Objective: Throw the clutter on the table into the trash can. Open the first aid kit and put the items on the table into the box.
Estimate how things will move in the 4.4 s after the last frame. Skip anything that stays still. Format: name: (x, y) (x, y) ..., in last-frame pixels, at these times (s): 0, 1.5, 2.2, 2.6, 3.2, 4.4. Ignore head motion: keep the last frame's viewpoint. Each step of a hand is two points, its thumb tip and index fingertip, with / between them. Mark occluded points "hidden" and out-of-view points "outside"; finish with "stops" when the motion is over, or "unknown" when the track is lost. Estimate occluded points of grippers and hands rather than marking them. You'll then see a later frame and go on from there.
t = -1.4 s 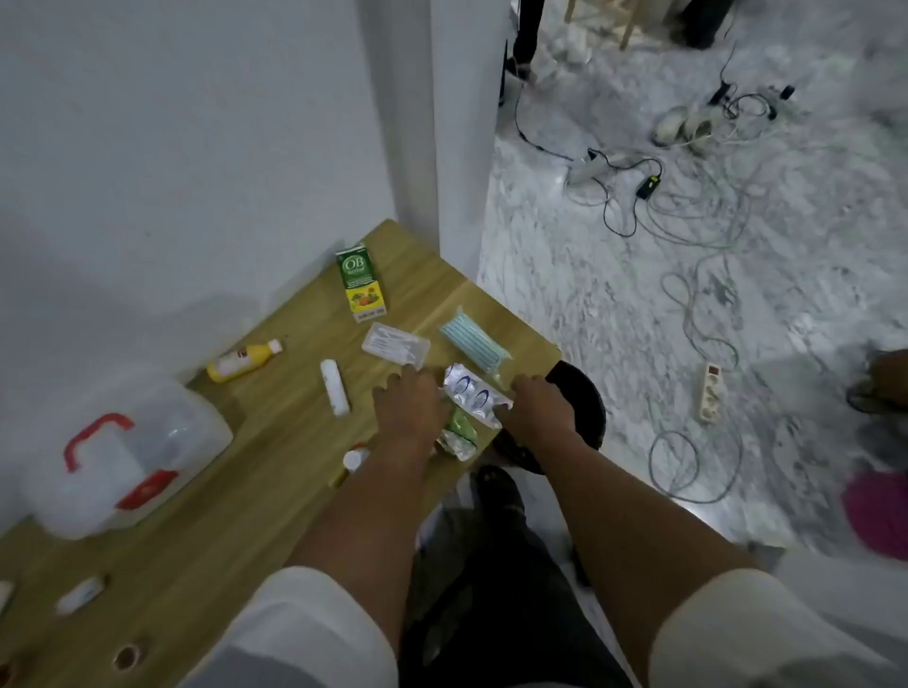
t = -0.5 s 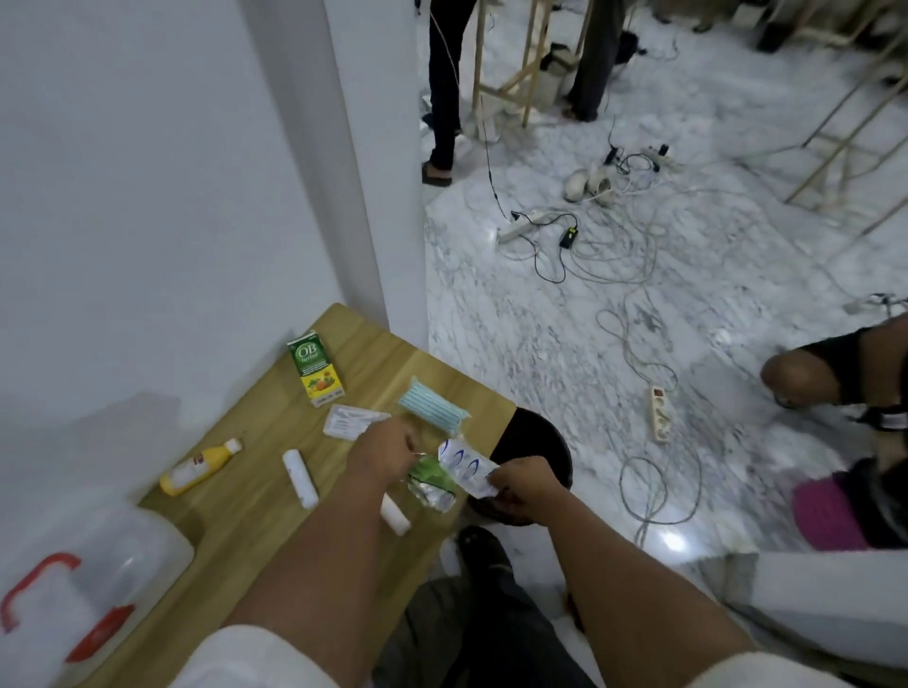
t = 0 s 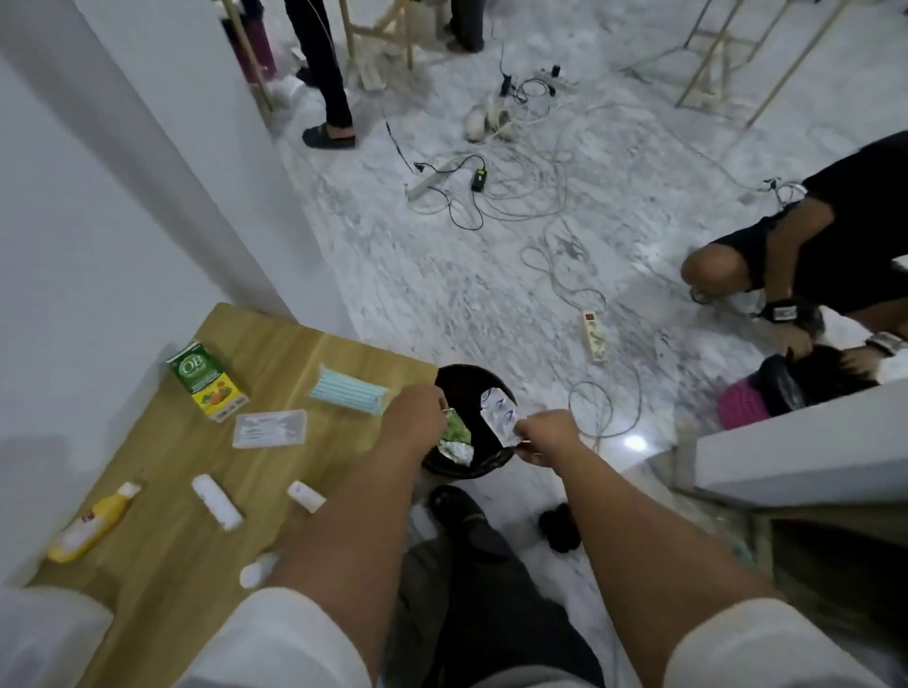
white and blue wrapper: (499, 416) hidden hidden hidden hidden (450, 514)
white first aid kit with red handle: (43, 641) (43, 641) outside outside outside outside
green and yellow medicine box: (207, 382) (207, 382) (207, 382) (207, 382) (207, 382) (219, 407)
left hand: (440, 412)/(444, 412) outside outside outside outside outside
right hand: (517, 439)/(530, 435) outside outside/(108, 678) outside outside (195, 435)/(203, 425)

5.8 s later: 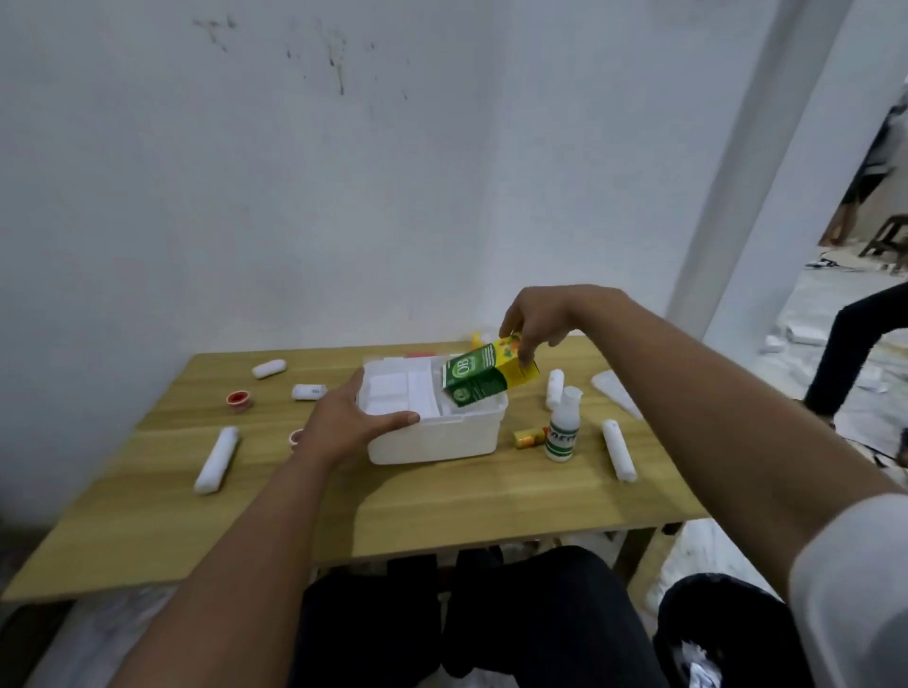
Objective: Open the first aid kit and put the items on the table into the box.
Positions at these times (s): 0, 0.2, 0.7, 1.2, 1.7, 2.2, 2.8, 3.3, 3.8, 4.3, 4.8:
green and yellow medicine box: (488, 370) (470, 378) (441, 395) (446, 403) stops
clear flat plastic case: (614, 392) (614, 392) (614, 392) (614, 392) (614, 385) (547, 319) (445, 386) (445, 391) (444, 395) hidden hidden
pack of blue face masks: (720, 423) (720, 423) (720, 423) (720, 423) (720, 423) (720, 423) (720, 423) (720, 423) (720, 423) (709, 416) (699, 409)
right hand: (524, 363)/(503, 338) (503, 376)/(484, 349) (450, 411)/(458, 396) (462, 369)/(458, 350) (623, 410)/(629, 400) (563, 345)/(572, 315) (453, 400)/(445, 372) (451, 403)/(450, 376) (442, 400)/(442, 384) (590, 325)/(584, 329) (711, 410)/(714, 406)

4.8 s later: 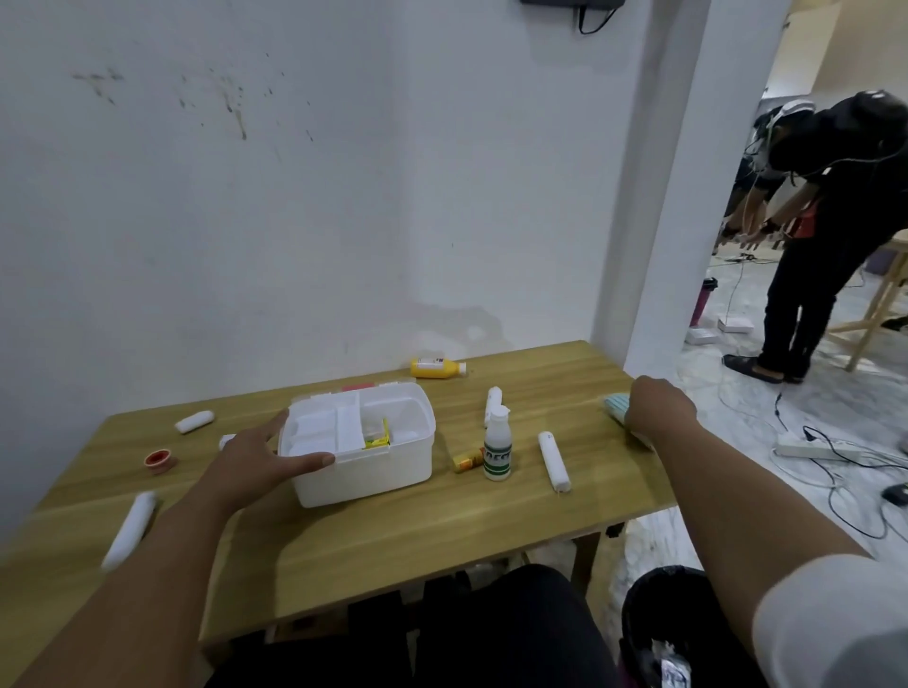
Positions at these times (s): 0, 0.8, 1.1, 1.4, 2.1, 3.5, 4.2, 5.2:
pack of blue face masks: (624, 411) (400, 417) (392, 428) (371, 442) hidden hidden hidden hidden
white bottle with green label: (497, 444) (497, 444) (497, 444) (497, 444) (497, 444) (496, 448) (398, 377) (391, 409)
right hand: (635, 411)/(638, 407) (416, 421)/(398, 395) (408, 437)/(388, 418) (395, 438)/(381, 436) (378, 446)/(373, 445) (481, 423)/(494, 415) (401, 362)/(407, 347) (437, 358)/(438, 347)

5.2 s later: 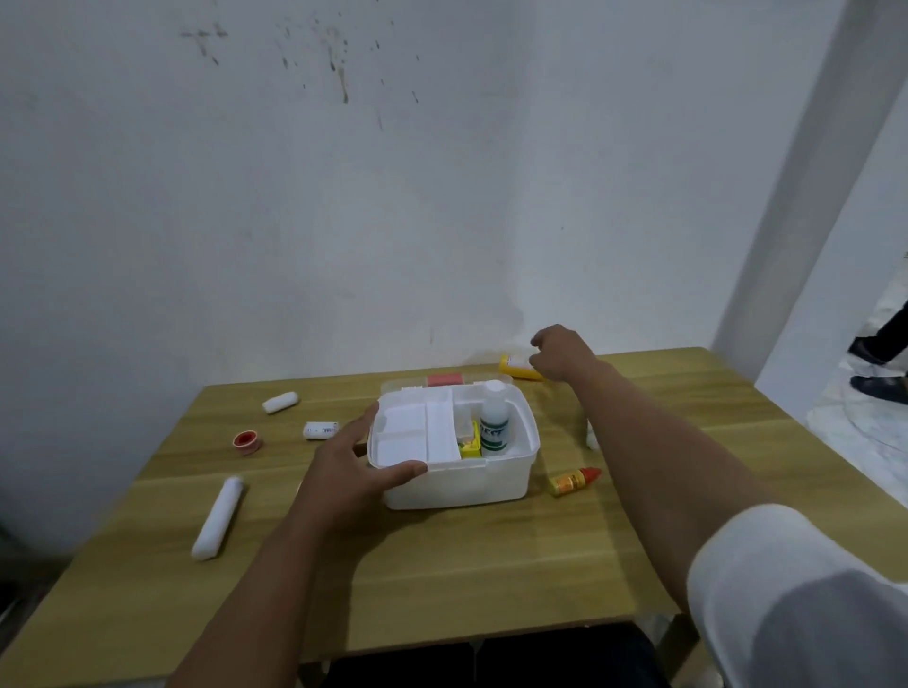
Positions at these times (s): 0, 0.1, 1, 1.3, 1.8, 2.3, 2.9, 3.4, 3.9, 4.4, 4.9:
yellow bottle with white cap: (521, 367) (521, 366) (524, 335) (507, 418) (509, 429) stops
long white bandage roll: (698, 525) (698, 525) (698, 525) (698, 525) (698, 525) (681, 505) (598, 434) (602, 432) (530, 361) (508, 413) (507, 442)
medium white bandage roll: (592, 436) (592, 436) (592, 436) (592, 436) (592, 436) (592, 436) (609, 444) (622, 451) (536, 383) (523, 413) (521, 431)
right hand: (534, 359)/(534, 345) (538, 378)/(535, 358) (534, 301)/(535, 282) (508, 391)/(503, 370) (537, 376)/(544, 369) (653, 480)/(672, 465) (594, 420)/(602, 418) (592, 412)/(605, 425) (523, 357)/(535, 341) (498, 424)/(514, 396) (556, 419)/(543, 410)

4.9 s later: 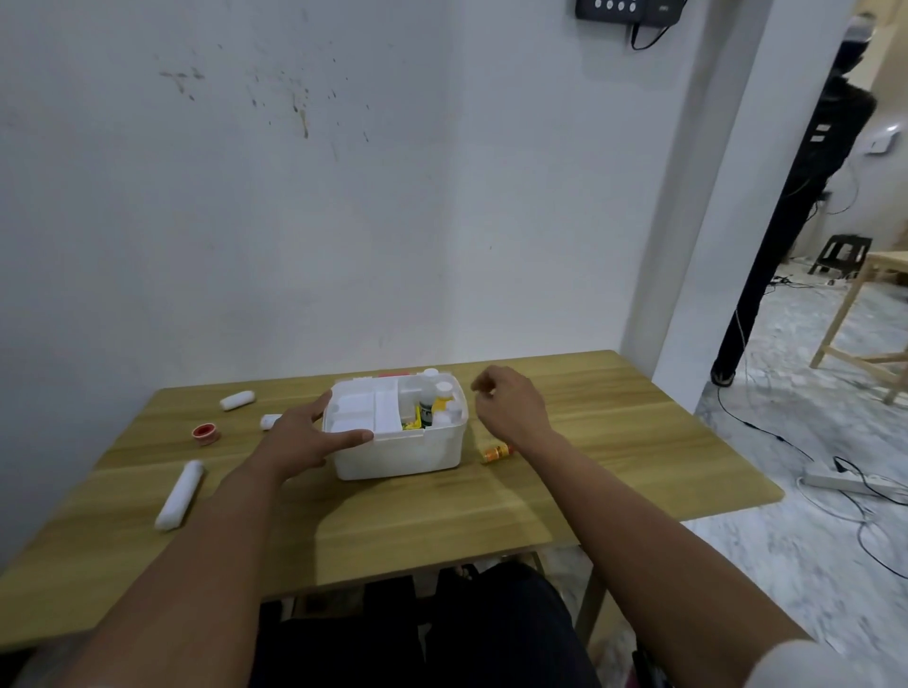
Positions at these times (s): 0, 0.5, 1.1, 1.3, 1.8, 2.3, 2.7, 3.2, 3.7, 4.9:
small orange bottle with red tip: (495, 452) (492, 370) (460, 394) (451, 402) (427, 420) stops
long white bandage roll: (179, 494) (179, 494) (179, 494) (179, 494) (179, 494) (179, 494) (194, 476) (341, 378) (371, 405) (377, 402)
left hand: (371, 437)/(336, 391) (373, 438)/(336, 391) (372, 437)/(334, 392) (372, 436)/(336, 392) (372, 435)/(335, 391) (272, 414)/(248, 410) (191, 472)/(187, 482) (347, 391)/(322, 389) (358, 370)/(348, 386) (278, 404)/(263, 404)
right hand: (481, 396)/(471, 390) (498, 391)/(503, 371) (438, 417)/(430, 404) (435, 415)/(430, 405) (418, 363)/(433, 348) (417, 442)/(442, 372) (417, 440)/(447, 371) (417, 439)/(441, 375) (421, 443)/(435, 378) (421, 430)/(435, 362)

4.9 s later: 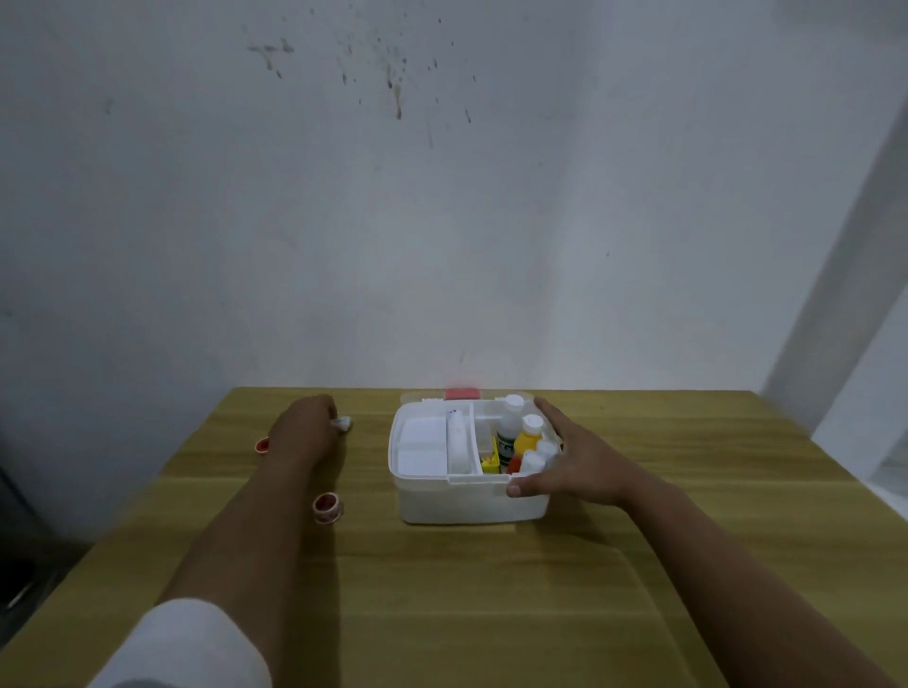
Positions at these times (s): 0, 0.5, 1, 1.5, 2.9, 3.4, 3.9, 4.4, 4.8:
small white gauze roll with label: (339, 423) (419, 401) (422, 416) (426, 431) stops
red tape roll: (263, 445) (263, 445) (263, 445) (263, 445) hidden hidden (405, 443) (401, 448) (402, 452)
red and white tape roll: (326, 506) (326, 506) (320, 502) (314, 497) (280, 493) (299, 477) (360, 468) (425, 460) (425, 460)
left hand: (345, 422)/(329, 420) (423, 410)/(409, 396) (413, 423)/(420, 415) (326, 504)/(310, 513) (301, 506)/(279, 478) (315, 487)/(306, 475) (437, 462)/(422, 434) (405, 424)/(394, 427) (413, 380)/(403, 386)
right hand: (509, 492)/(529, 396) (505, 504)/(533, 408) (508, 511)/(539, 410) (509, 512)/(534, 412) (513, 504)/(540, 414) (499, 511)/(530, 411) (501, 508)/(537, 411) (533, 399)/(550, 393) (529, 371)/(530, 414)

